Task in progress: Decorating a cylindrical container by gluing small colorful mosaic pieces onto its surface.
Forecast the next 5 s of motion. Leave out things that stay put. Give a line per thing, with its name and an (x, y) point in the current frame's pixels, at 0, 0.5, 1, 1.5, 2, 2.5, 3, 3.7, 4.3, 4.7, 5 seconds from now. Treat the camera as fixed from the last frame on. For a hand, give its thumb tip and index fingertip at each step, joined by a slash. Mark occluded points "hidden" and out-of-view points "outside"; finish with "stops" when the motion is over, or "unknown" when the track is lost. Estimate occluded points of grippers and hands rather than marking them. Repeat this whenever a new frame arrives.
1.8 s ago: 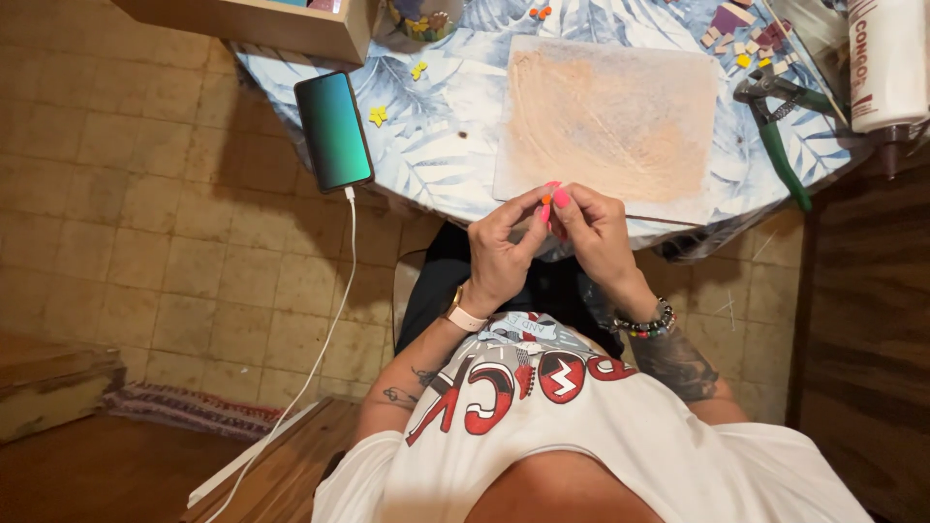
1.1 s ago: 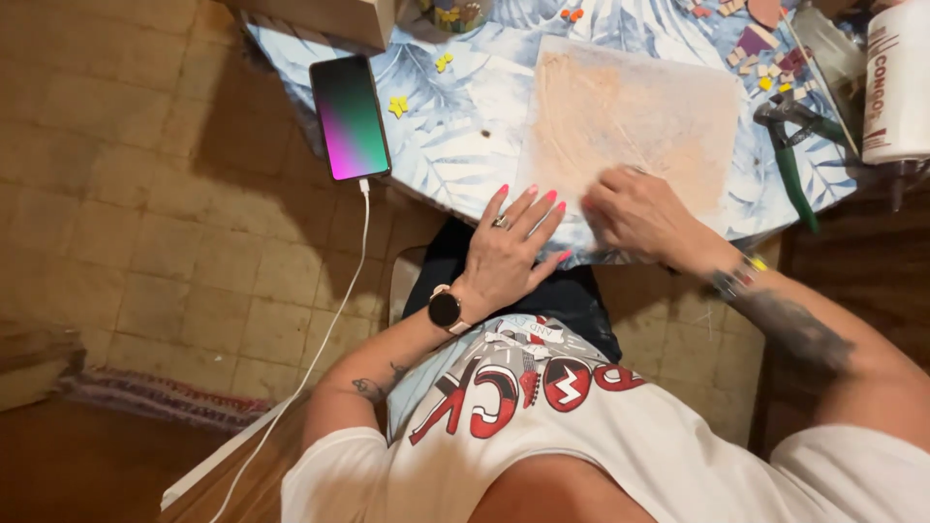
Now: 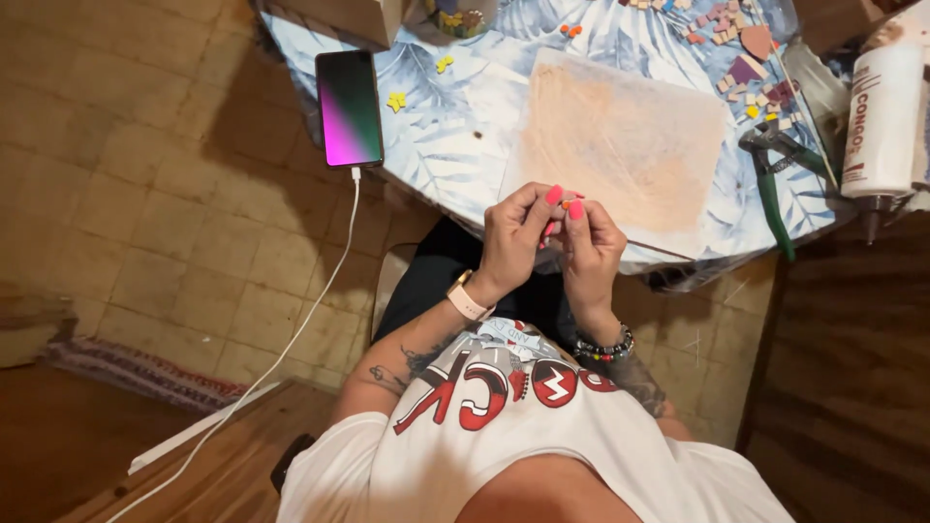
left hand: (560, 185)/(568, 206) (559, 210)/(571, 195) (541, 219)/(540, 190) (549, 242)/(546, 197) (574, 201)/(567, 191) (560, 202)/(579, 197) (559, 207)/(576, 200) (524, 205)/(548, 184) (535, 241)/(538, 206) (543, 236)/(541, 203) (554, 206)/(553, 195)
right hand: (577, 206)/(560, 215) (574, 209)/(554, 219) (549, 159)/(556, 167) (572, 226)/(581, 217) (562, 202)/(554, 215) (577, 206)/(555, 215) (574, 215)/(551, 219) (570, 209)/(555, 223) (519, 121)/(534, 145) (675, 203)/(673, 198) (541, 200)/(532, 226)

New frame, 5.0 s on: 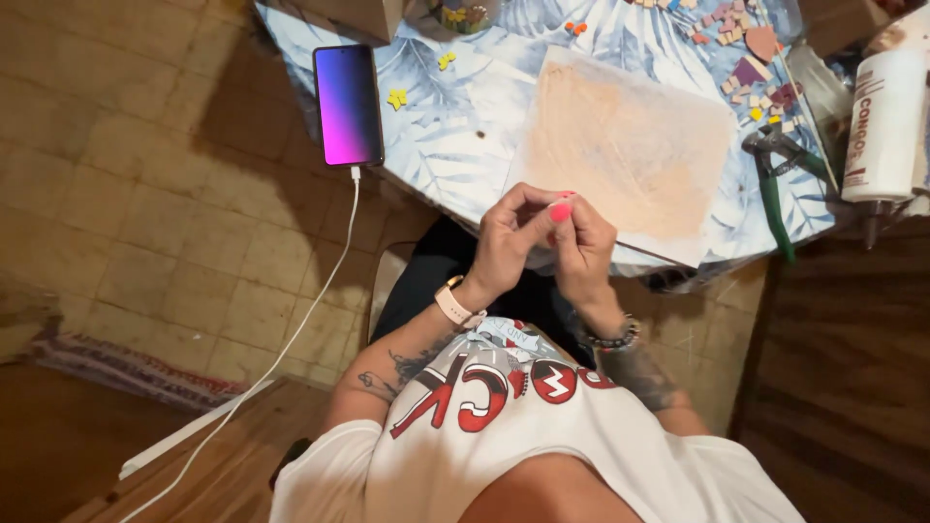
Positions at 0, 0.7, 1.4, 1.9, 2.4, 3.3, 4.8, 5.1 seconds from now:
small orange mosaic piece: hidden (563, 220) hidden hidden (574, 206) hidden (573, 167) (577, 170)
left hand: (565, 211)/(563, 199) (557, 230)/(577, 212) (547, 237)/(548, 209) (547, 238)/(543, 206) (548, 238)/(544, 206) (556, 208)/(561, 178) (569, 177)/(574, 155) (580, 180)/(582, 160)
right hand: (552, 206)/(541, 231) (569, 221)/(549, 237) (551, 197)/(566, 200) (553, 211)/(564, 205) (594, 198)/(601, 191) (591, 198)/(592, 196) (611, 177)/(610, 175) (605, 180)/(590, 185)

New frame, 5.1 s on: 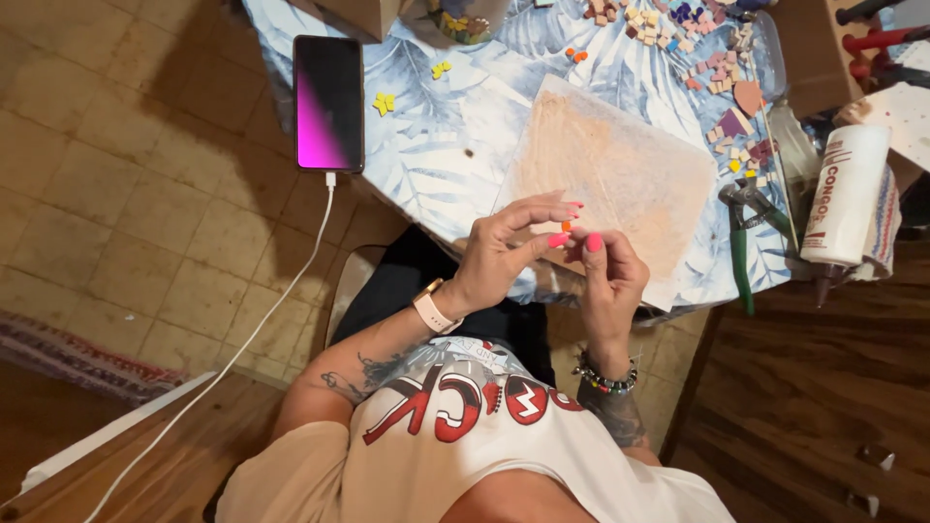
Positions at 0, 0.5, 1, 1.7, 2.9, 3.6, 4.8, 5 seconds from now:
small orange mosaic piece: (567, 227) (566, 230) (567, 232) hidden hidden (578, 37) stops
left hand: (569, 238)/(573, 217) (571, 243)/(574, 225) (572, 245)/(576, 230) (560, 158)/(580, 167) (534, 139)/(541, 117) (532, 144)/(539, 121) (527, 133)/(535, 126) (518, 139)/(537, 129)
right hand: (591, 236)/(575, 236) (582, 240)/(562, 242) (573, 237)/(560, 246) (575, 154)/(576, 141) (584, 21)/(590, 24) (592, 26)/(583, 19) outside outside

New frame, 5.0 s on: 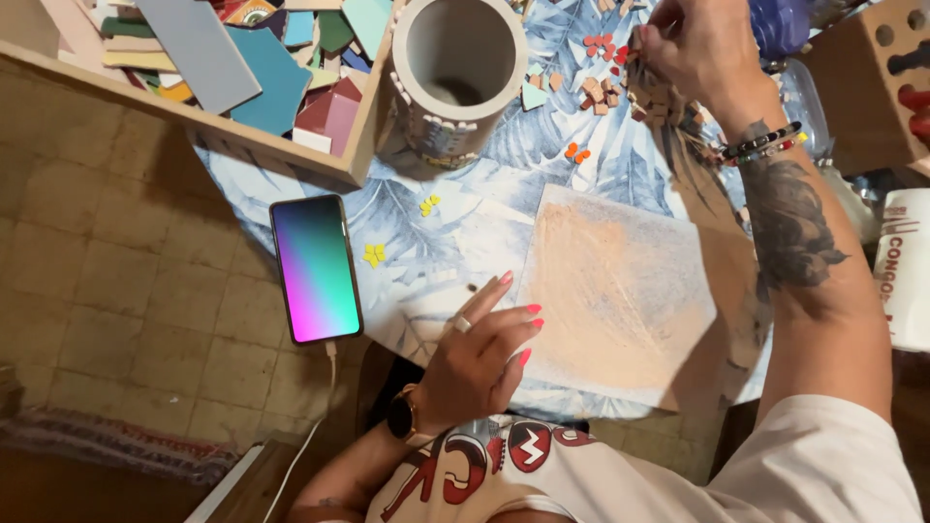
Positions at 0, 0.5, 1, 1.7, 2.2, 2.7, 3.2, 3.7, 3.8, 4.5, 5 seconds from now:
small orange mosaic piece: hidden hidden (567, 415) hidden hidden hidden hidden (628, 405) (622, 418) hidden hidden
left hand: (514, 345)/(535, 332) (574, 398)/(575, 360) (567, 434)/(577, 418) (565, 424)/(578, 411) (576, 459)/(588, 416) (575, 456)/(588, 411) (585, 464)/(590, 414) (582, 458)/(582, 412) (585, 453)/(596, 422) (604, 447)/(612, 443) (589, 470)/(593, 407)
right hand: (647, 28)/(656, 32) (579, 354)/(587, 335) (571, 406)/(593, 395) (571, 402)/(561, 409) (562, 331)/(576, 333) (651, 414)/(649, 407) (605, 401)/(616, 396) (636, 416)/(635, 416) (627, 426)/(628, 431) (613, 425)/(608, 433) (582, 356)/(592, 354)

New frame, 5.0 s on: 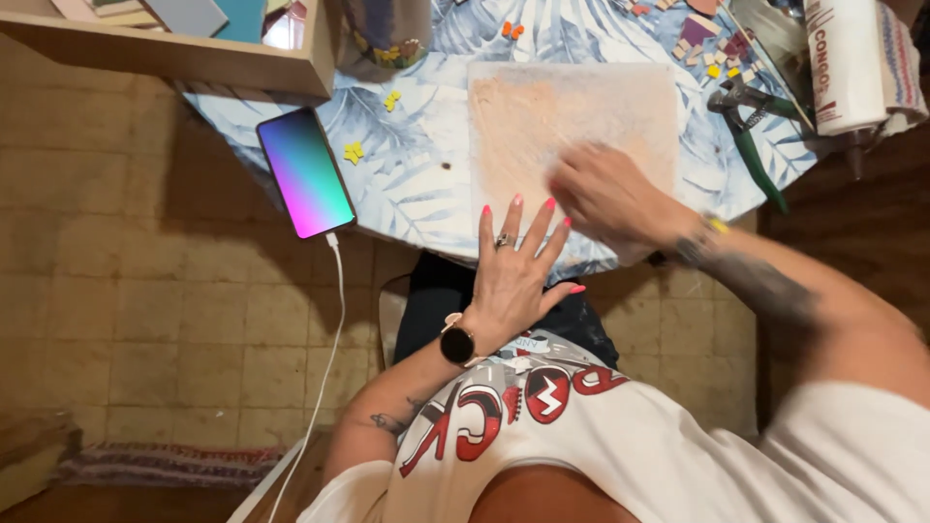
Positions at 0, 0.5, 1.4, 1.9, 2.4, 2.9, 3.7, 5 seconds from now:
left hand: (581, 288)/(568, 224) (577, 289)/(567, 220) (583, 261)/(570, 212) (574, 241)/(585, 215) (577, 246)/(584, 222) (561, 278)/(555, 222) (562, 281)/(551, 219) (582, 232)/(589, 216)
right hand: (552, 191)/(562, 189) (627, 224)/(633, 221) (645, 194)/(655, 191) (585, 220)/(583, 239) (578, 226)/(580, 238) (491, 113)/(508, 132) (465, 112)/(490, 108) (593, 212)/(596, 239)

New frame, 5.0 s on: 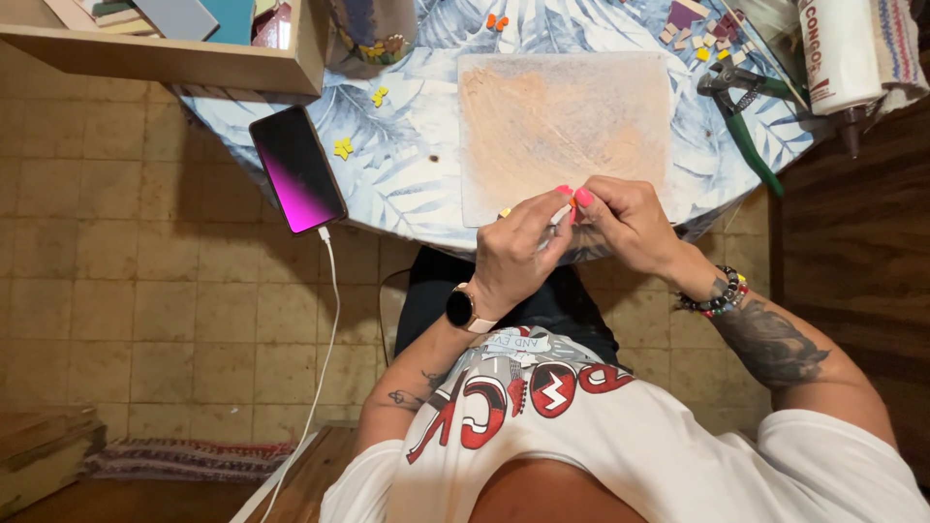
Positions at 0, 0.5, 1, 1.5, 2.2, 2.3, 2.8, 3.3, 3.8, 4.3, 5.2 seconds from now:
left hand: (567, 215)/(572, 199) (566, 264)/(557, 214) (561, 271)/(559, 212) (560, 272)/(559, 211) (568, 218)/(565, 181) (569, 216)/(572, 184) (567, 217)/(569, 197) (549, 266)/(544, 210) (558, 256)/(542, 209) (552, 209)/(558, 186) (545, 257)/(536, 201)
right hand: (579, 196)/(584, 224) (619, 200)/(628, 197) (499, 146)/(513, 143) (509, 148)/(520, 147) (591, 192)/(601, 212) (588, 193)/(598, 214) (574, 201)/(577, 218) (499, 152)/(514, 151) (667, 187)/(661, 186) (564, 192)/(568, 208) (480, 87)/(496, 100)

